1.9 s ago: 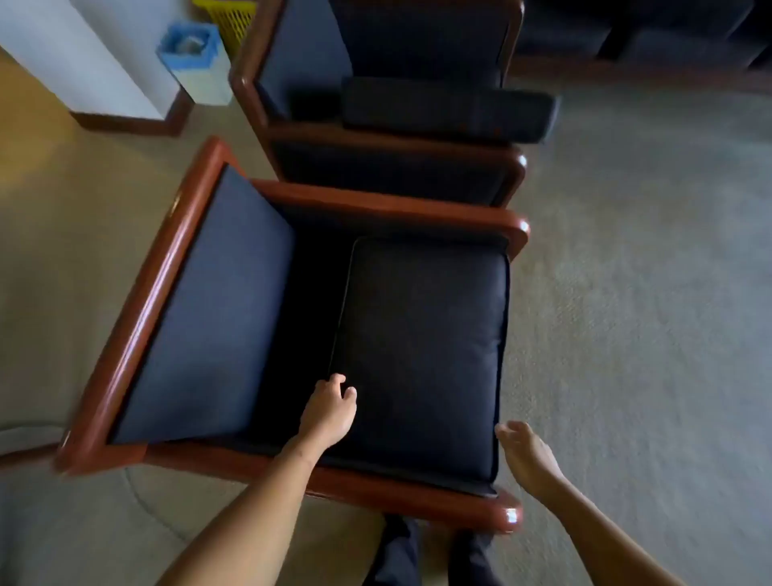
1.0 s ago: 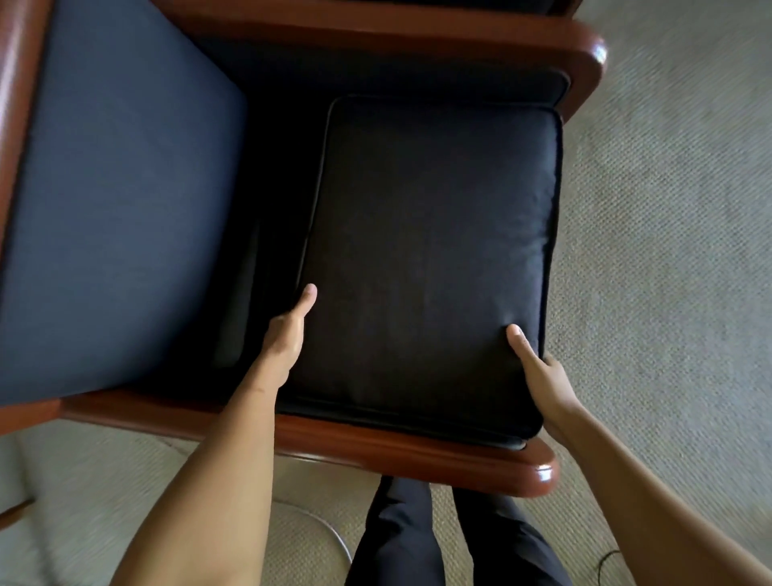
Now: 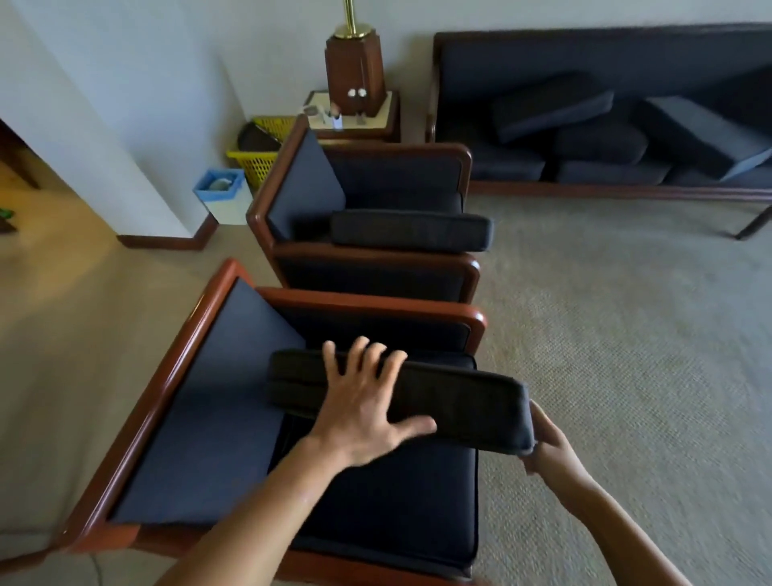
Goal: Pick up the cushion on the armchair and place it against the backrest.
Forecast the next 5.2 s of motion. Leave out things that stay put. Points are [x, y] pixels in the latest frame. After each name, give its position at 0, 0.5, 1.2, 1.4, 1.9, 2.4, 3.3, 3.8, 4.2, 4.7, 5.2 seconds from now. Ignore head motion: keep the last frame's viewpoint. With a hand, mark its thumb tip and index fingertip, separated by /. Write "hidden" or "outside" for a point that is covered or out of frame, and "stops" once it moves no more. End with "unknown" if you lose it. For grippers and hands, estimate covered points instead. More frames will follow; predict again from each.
dark navy cushion: [401, 401] [373, 429] [454, 459] [451, 458] [425, 456] [432, 456] [316, 394] [234, 387] [236, 397] [257, 403] [251, 419]
left hand: [432, 420]/[399, 358] [413, 471]/[442, 408] [310, 460]/[306, 410] [315, 424]/[298, 406] [306, 425]/[297, 416] [313, 439]/[300, 431] [183, 514]/[178, 518] [104, 509]/[96, 521] [102, 481]/[85, 504] [127, 489]/[106, 520] [224, 371]/[202, 377]
right hand: [511, 451]/[505, 397] [475, 451]/[475, 408] [345, 453]/[359, 411] [357, 464]/[373, 413] [543, 447]/[559, 420] [571, 421]/[573, 410] [371, 257]/[367, 249] [242, 245]/[239, 243] [218, 266]/[217, 263] [237, 284]/[241, 280] [301, 276]/[296, 261]

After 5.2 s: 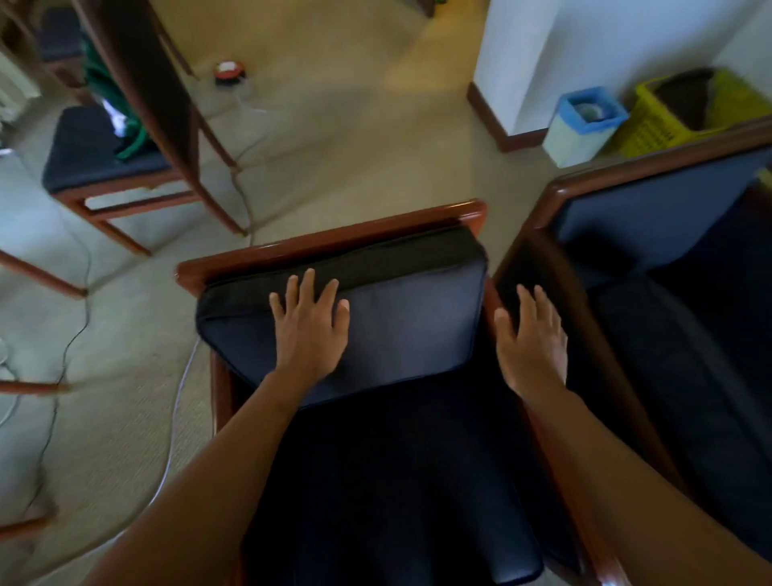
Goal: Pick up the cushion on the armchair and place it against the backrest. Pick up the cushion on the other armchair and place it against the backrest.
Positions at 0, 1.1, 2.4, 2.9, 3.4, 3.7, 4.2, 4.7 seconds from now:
dark navy cushion: [688, 405] [745, 423] outside outside outside outside outside [694, 204]
left hand: [343, 302]/[332, 282] [735, 386]/[643, 381] outside outside outside/[744, 292] [741, 294]/[716, 281] [685, 229]/[650, 226] [630, 169]/[604, 176]
right hand: [503, 312]/[524, 288] outside outside outside outside outside outside outside

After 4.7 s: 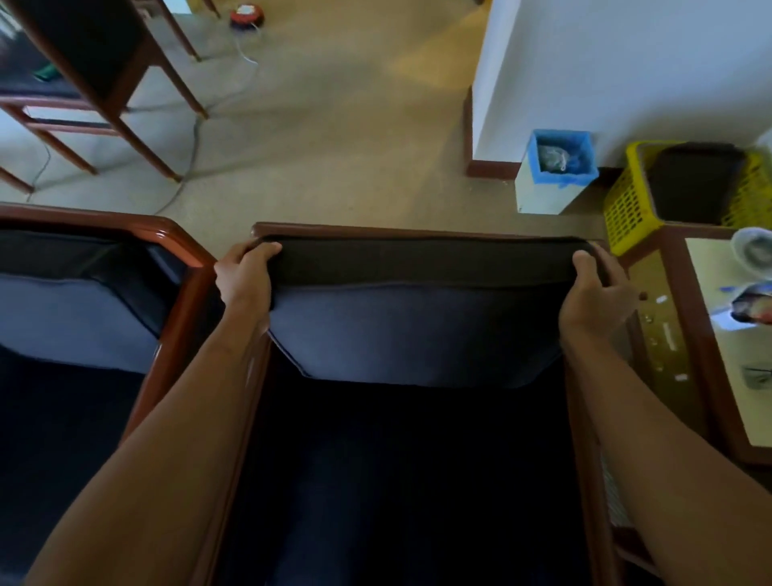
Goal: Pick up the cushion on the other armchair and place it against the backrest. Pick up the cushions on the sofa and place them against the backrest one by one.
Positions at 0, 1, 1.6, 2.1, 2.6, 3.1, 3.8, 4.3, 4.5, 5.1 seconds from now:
dark navy cushion: [416, 308] [417, 328] [417, 328] hidden hidden hidden hidden hidden hidden hidden
left hand: [274, 242]/[269, 238] [409, 324]/[400, 288] outside unknown
right hand: [584, 252]/[592, 241] [549, 362]/[578, 334] outside unknown

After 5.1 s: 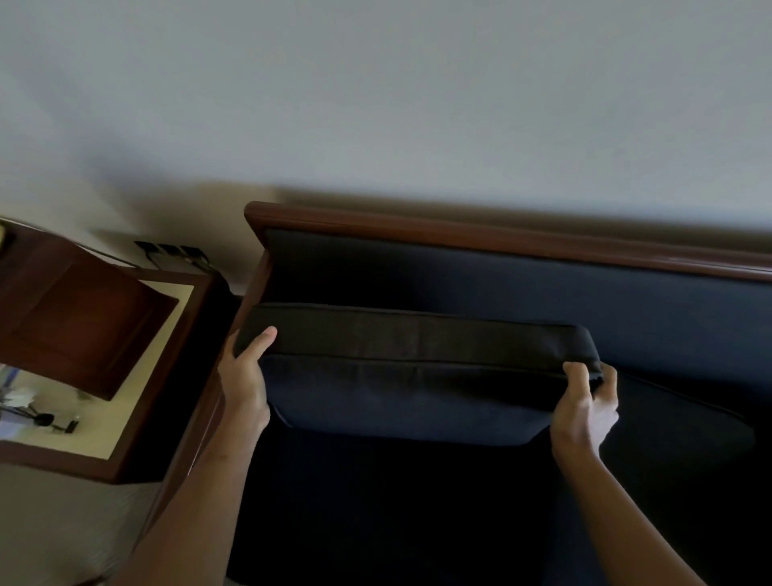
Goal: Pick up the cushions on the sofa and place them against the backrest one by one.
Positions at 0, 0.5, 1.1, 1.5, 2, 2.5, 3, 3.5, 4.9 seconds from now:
dark navy cushion: [413, 372] [393, 300] [396, 305] [364, 291] stops
dark navy cushion: [675, 483] [675, 483] [675, 483] [675, 483] [675, 483] [652, 540] outside outside outside
left hand: [275, 329]/[259, 319] [273, 236]/[260, 235] [298, 253]/[271, 243] [466, 370]/[456, 347] [581, 563]/[546, 531] [568, 557]/[508, 529] outside/[531, 581] outside/[554, 575] outside/[614, 477]
right hand: [578, 366]/[576, 365] [503, 267]/[522, 282] [501, 267]/[520, 280] [604, 397]/[619, 382] outside outside outside outside outside

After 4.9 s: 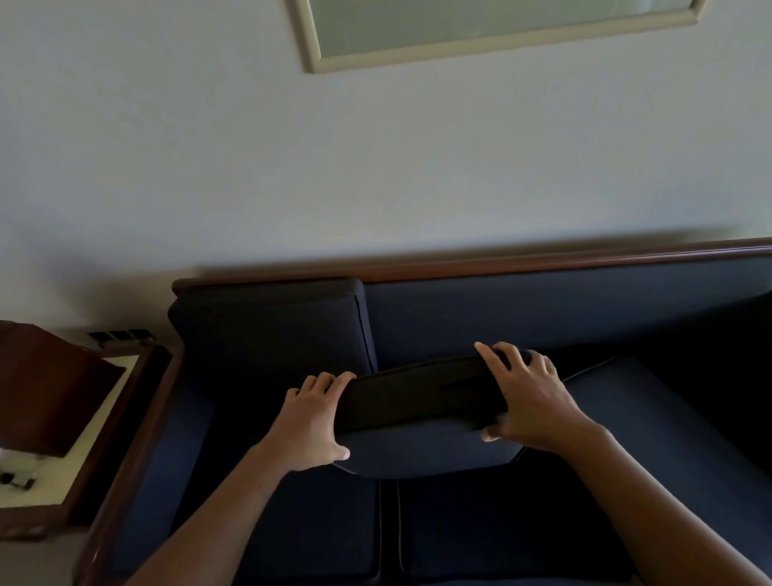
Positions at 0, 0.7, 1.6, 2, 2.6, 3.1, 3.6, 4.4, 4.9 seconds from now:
dark navy cushion: [422, 413] [371, 414] [426, 421] [428, 419] [452, 382] [478, 310] [469, 313] [458, 326] [458, 326]
left hand: [353, 452]/[352, 372] [336, 392]/[375, 335] [361, 427]/[343, 393] [320, 398]/[306, 398] [329, 347]/[323, 353] [362, 268]/[361, 275] [381, 280]/[363, 279] [487, 328]/[476, 316] [598, 461]/[562, 464]
right hand: [480, 439]/[480, 343] [405, 440]/[428, 367] [534, 385]/[542, 386] [546, 382]/[552, 386] [573, 332]/[574, 343] [594, 264]/[596, 277] [549, 277]/[561, 285] [587, 328]/[604, 325] [710, 442]/[727, 437]

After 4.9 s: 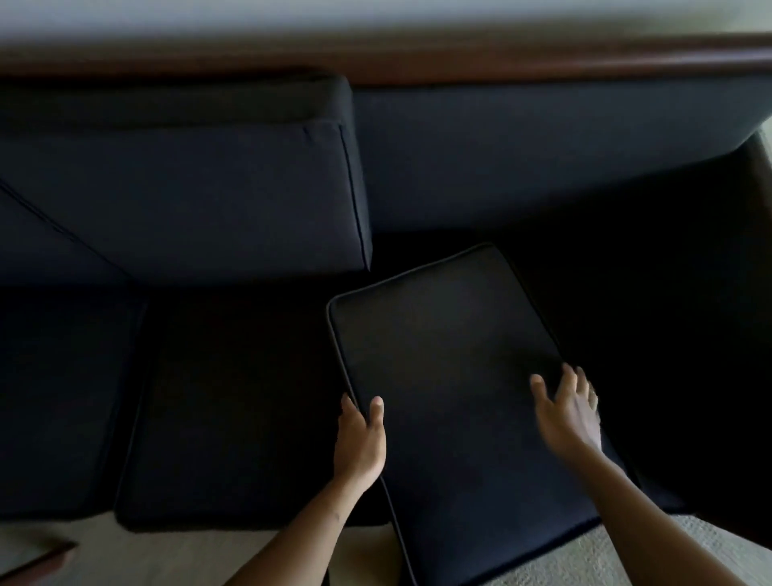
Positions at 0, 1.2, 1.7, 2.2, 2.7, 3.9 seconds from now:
dark navy cushion: [470, 417] [443, 473] outside [339, 565] outside [326, 443]
left hand: [375, 397]/[342, 392] [342, 420]/[341, 433] [122, 446]/[154, 468] outside/[67, 405] outside [116, 390]/[112, 355]
right hand: [536, 377]/[567, 366] [544, 473]/[538, 492] [723, 548]/[617, 512] outside/[323, 374] outside/[392, 354] [540, 392]/[576, 359]

